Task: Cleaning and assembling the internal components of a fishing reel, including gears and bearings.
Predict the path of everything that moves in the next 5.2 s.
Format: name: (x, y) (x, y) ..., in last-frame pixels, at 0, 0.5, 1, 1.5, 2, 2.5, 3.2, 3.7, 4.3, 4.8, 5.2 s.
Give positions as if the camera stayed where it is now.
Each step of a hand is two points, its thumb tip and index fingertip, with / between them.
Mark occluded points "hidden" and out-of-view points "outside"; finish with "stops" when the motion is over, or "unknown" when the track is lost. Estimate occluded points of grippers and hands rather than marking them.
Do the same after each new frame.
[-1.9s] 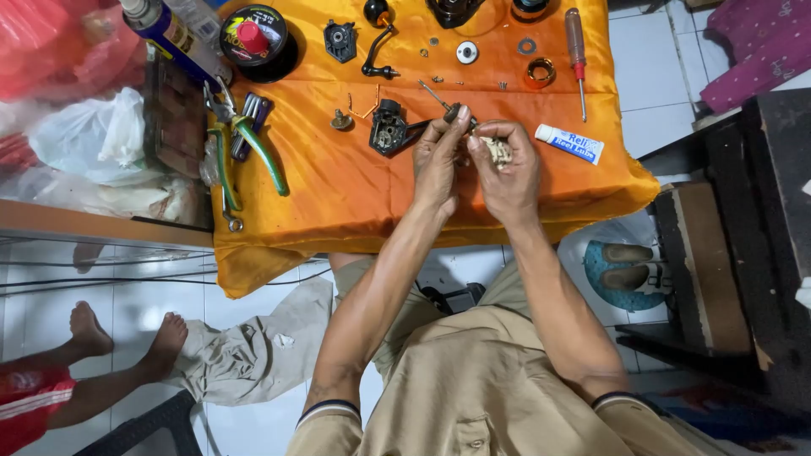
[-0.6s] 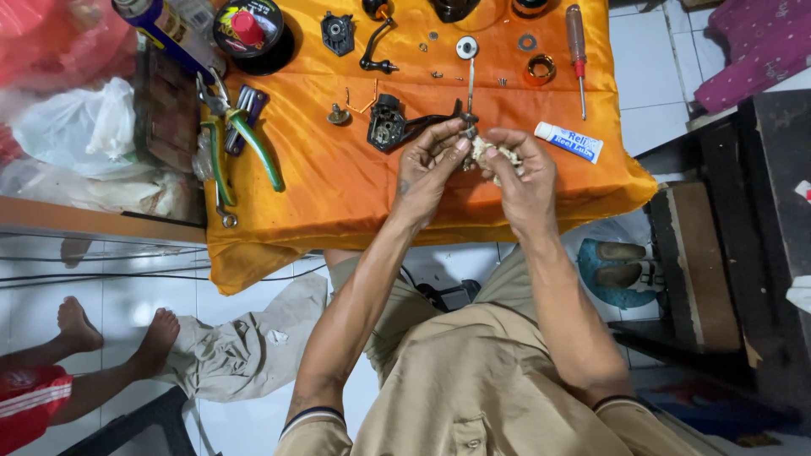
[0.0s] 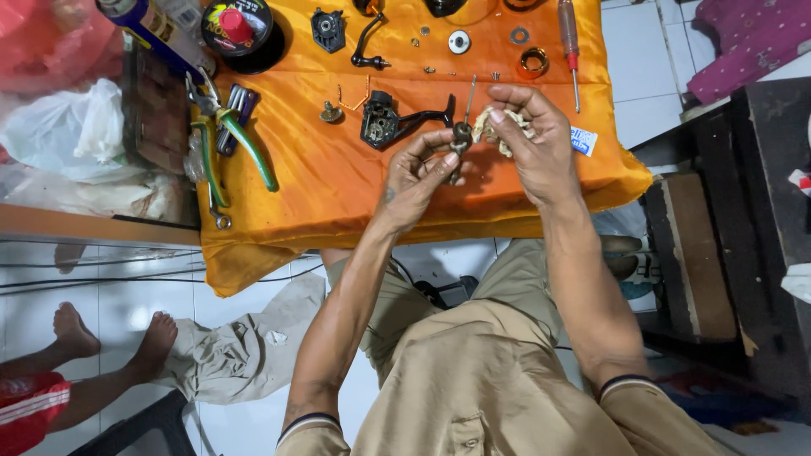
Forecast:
metal reel shaft with pinion gear: (463, 132) (461, 133) (461, 137) (464, 143) (464, 148) (429, 143) (338, 168) (331, 160) stops
small black round bearing: (463, 132) (461, 132) (462, 133) (471, 124) (480, 112) (502, 101) (504, 126) (500, 130) (480, 140) (469, 157) (440, 177)
small cream cleaning rag: (503, 127) (490, 120) (502, 141) (510, 134) (520, 127) (535, 138) (534, 164) (530, 168) (510, 177) (502, 192) (478, 209)
left hand: (457, 157)/(456, 131) (451, 164)/(454, 138) (452, 165)/(454, 140) (452, 169)/(454, 142) (451, 177)/(455, 150) (421, 174)/(420, 147) (340, 194)/(331, 176) (335, 177)/(330, 166) (339, 181)/(325, 163) (351, 179)/(318, 154) (444, 194)/(428, 164)
right hand: (490, 112)/(494, 89) (474, 114)/(474, 80) (458, 148)/(453, 129) (462, 139)/(462, 120) (476, 114)/(466, 110) (509, 103)/(499, 109) (509, 131)/(501, 128) (506, 138)/(495, 134) (483, 144)/(472, 140) (477, 163)/(464, 159) (452, 181)/(442, 186)

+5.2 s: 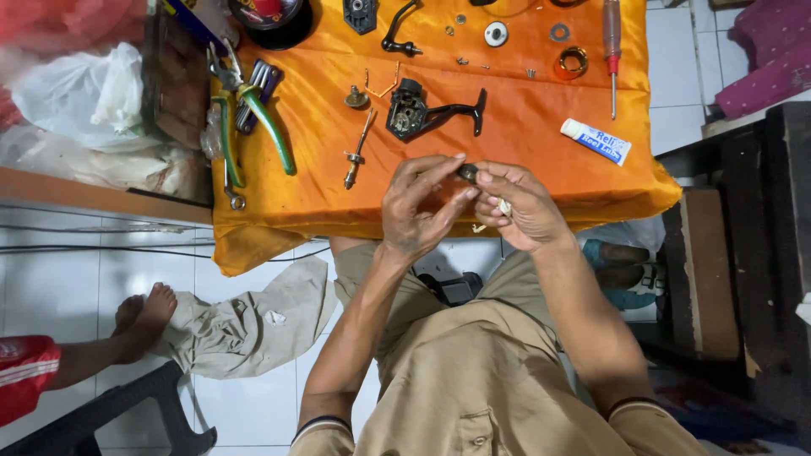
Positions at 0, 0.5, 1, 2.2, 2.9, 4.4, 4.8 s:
small cream cleaning rag: (503, 208) (500, 206) (505, 203) (513, 179) (489, 172) (486, 186) (500, 199)
left hand: (471, 191)/(459, 158) (464, 178)/(451, 155) (464, 180)/(453, 158) (464, 189)/(454, 159) (478, 195)/(469, 166) (475, 195)/(466, 169) (476, 202)/(471, 178)
right hand: (479, 177)/(467, 181) (480, 174)/(469, 166) (483, 169)/(465, 173) (529, 168)/(505, 148) (479, 174)/(492, 161) (487, 191)/(468, 185) (503, 194)/(492, 196)

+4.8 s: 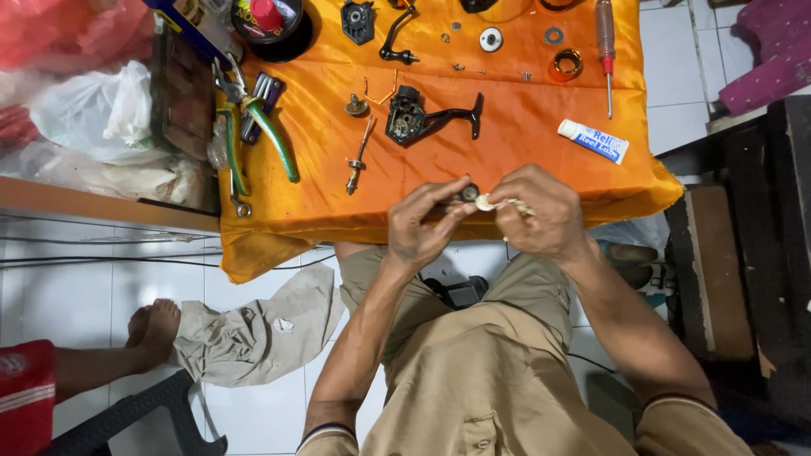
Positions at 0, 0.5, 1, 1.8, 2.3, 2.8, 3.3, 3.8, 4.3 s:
small black round bearing: (470, 193) (465, 190) (461, 188) (458, 185) (456, 183) (457, 183) (464, 190) (469, 197) (463, 193)
small cream cleaning rag: (497, 204) (468, 191) (523, 189) (478, 190) (488, 186) (478, 208) (484, 196) (491, 203) (480, 210)
left hand: (473, 207)/(466, 184) (468, 204)/(458, 175) (465, 201)/(455, 173) (475, 204)/(463, 176) (459, 197)/(446, 171) (459, 193)/(445, 170) (465, 201)/(455, 180) (469, 206)/(469, 191) (467, 206)/(455, 180)
right hand: (499, 198)/(488, 201) (486, 200)/(469, 195) (518, 182)/(505, 180) (486, 202)/(467, 200) (492, 187)/(480, 173) (467, 192)/(455, 191) (466, 197)/(457, 186) (463, 199)/(459, 205) (477, 185)/(469, 202)

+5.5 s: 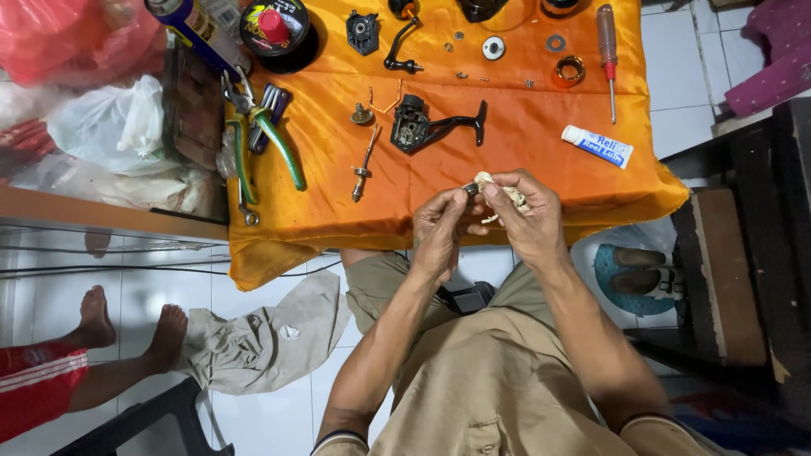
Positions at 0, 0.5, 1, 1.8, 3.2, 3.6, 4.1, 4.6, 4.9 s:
small black round bearing: (471, 189) (474, 192) (473, 193) (473, 189) (479, 198) (489, 188) (492, 189) (458, 193) (458, 197)
small cream cleaning rag: (504, 195) (505, 194) (505, 193) (501, 201) (504, 200) (509, 195) (511, 197) (495, 219) (502, 200)
left hand: (463, 193)/(474, 188) (464, 188)/(474, 198) (464, 194)/(475, 197) (462, 192)/(471, 203) (480, 216)/(480, 175) (468, 226)/(467, 190) (467, 239)/(477, 202) (452, 198)/(458, 175) (449, 201)/(457, 179)
right hand: (481, 187)/(482, 183) (476, 189)/(477, 183) (479, 190)/(475, 177) (468, 202)/(462, 178) (475, 199)/(475, 197) (489, 190)/(487, 189) (491, 190)/(489, 189) (501, 197)/(466, 186) (488, 192)/(495, 174)

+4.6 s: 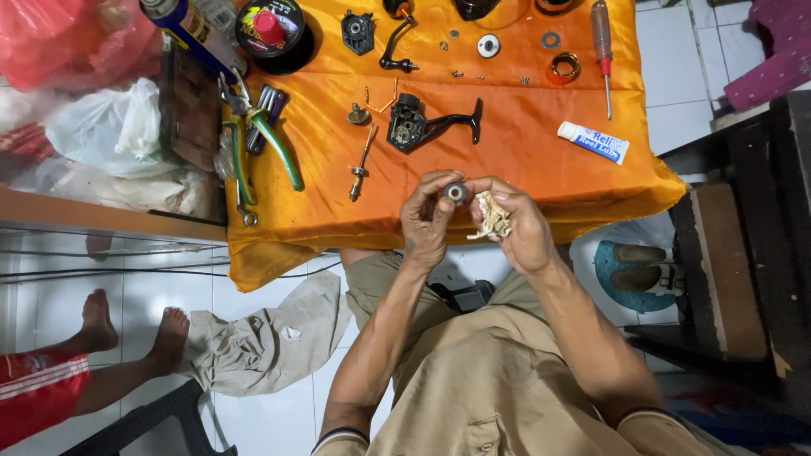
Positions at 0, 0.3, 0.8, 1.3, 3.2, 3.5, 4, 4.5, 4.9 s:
small black round bearing: (455, 193) (456, 196) (449, 189) (432, 177) (310, 220) (362, 194) (415, 204) (434, 203) (436, 203)
small cream cleaning rag: (492, 218) (498, 199) (468, 210) (457, 204) (325, 258) (373, 244) (416, 258) hidden hidden
blue WD-40 spray can: (193, 35) (193, 35) (193, 35) (193, 35) hidden (396, 228) (452, 259) (459, 246) (461, 246)
left hand: (449, 198)/(454, 175) (447, 200)/(454, 178) (440, 190)/(447, 174) (412, 176)/(445, 165) (300, 226)/(310, 226) (349, 202)/(363, 204) (405, 205)/(421, 207) (428, 205)/(441, 208) (430, 206)/(442, 206)
right hand: (497, 196)/(463, 185) (484, 191)/(491, 173) (464, 210)/(452, 195) (465, 210)/(456, 199) unknown

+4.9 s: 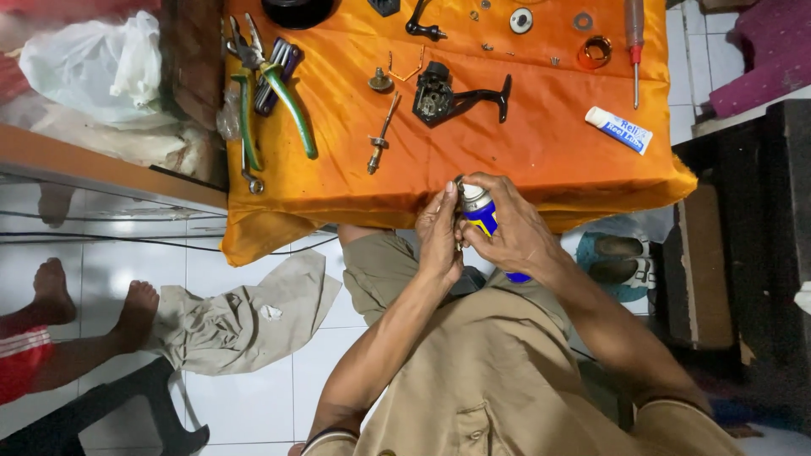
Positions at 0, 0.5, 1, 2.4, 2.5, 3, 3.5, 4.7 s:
small black round bearing: (457, 185) (459, 187) (462, 186) (430, 202) (431, 204) (436, 203) (475, 196) (549, 165)
blue WD-40 spray can: (492, 231) (492, 233) (492, 233) outside outside outside outside outside
left hand: (453, 187)/(463, 189) (454, 190)/(462, 189) (458, 188)/(465, 187) (421, 199)/(437, 202) (422, 201)/(440, 203) (427, 200)/(444, 203) (459, 194)/(474, 200) (554, 153)/(548, 157)
right hand: (467, 230)/(466, 175) (467, 231)/(468, 176) (467, 229)/(471, 177) outside outside outside (482, 199)/(480, 179) (538, 166)/(548, 147)

